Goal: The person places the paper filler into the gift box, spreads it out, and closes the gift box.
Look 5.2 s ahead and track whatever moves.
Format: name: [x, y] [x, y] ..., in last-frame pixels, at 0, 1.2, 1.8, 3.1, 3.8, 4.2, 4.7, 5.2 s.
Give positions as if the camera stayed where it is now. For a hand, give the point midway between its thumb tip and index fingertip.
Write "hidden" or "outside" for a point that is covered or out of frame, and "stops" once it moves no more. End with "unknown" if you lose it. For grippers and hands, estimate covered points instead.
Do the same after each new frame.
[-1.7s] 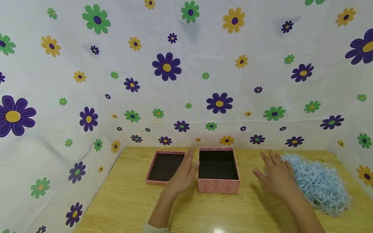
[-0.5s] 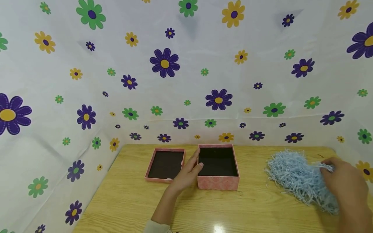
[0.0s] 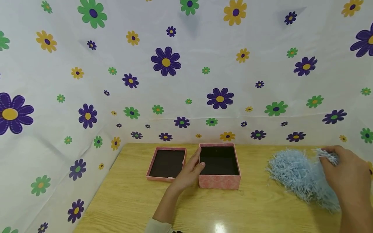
light blue shredded paper filler: [309, 177] [265, 160] [248, 151] [239, 167] [253, 168] [259, 169] [265, 169] [267, 163]
right hand: [322, 153] [253, 118] [232, 103] [227, 149] [255, 169] [255, 173] [271, 156] [277, 136]

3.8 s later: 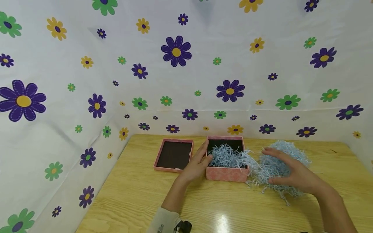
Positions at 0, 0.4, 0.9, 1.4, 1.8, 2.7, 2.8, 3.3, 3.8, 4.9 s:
light blue shredded paper filler: [262, 163] [267, 163] [275, 164] [277, 158] [277, 149] [253, 135] [247, 137] [229, 149] [224, 154] [233, 155]
right hand: [264, 164] [263, 168] [282, 151] [289, 131] [295, 110] [256, 94] [249, 98] [233, 130] [223, 150] [247, 151]

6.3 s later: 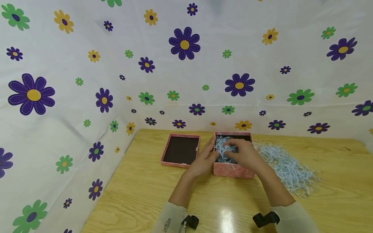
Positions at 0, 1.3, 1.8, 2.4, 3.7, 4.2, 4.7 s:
light blue shredded paper filler: [228, 150] [254, 158] [253, 157] [267, 158] [236, 143] [227, 150] [232, 150]
right hand: [224, 149] [282, 154] [268, 158] [281, 143] [241, 122] [228, 150] [237, 143]

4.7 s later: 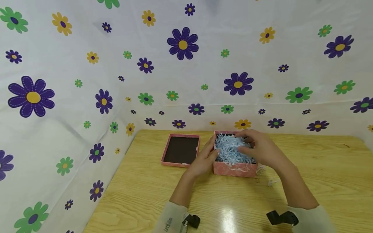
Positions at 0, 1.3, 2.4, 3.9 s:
right hand: [237, 142] [262, 166] [236, 141] [240, 155]

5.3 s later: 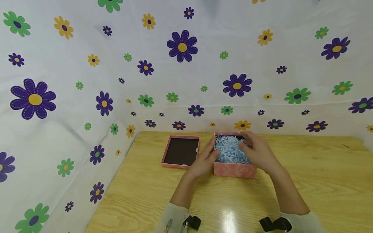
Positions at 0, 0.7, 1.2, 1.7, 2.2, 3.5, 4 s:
left hand: [217, 142] [216, 143] [216, 142] [216, 142] [216, 142] [214, 140] [173, 139]
right hand: [238, 138] [224, 152] [233, 140] [223, 149] [228, 144] [231, 144] [217, 146]

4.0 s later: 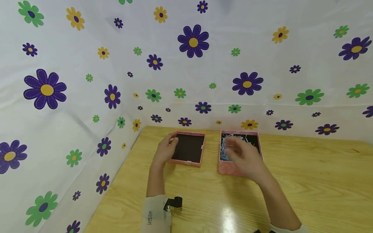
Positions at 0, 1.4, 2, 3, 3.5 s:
pink gift box lid with bow: [187, 149] [200, 138] [243, 141] [246, 141] [243, 145]
left hand: [179, 135] [185, 138] [221, 141] [225, 141] [228, 147]
right hand: [225, 145] [214, 149] [262, 147] [265, 147] [259, 155]

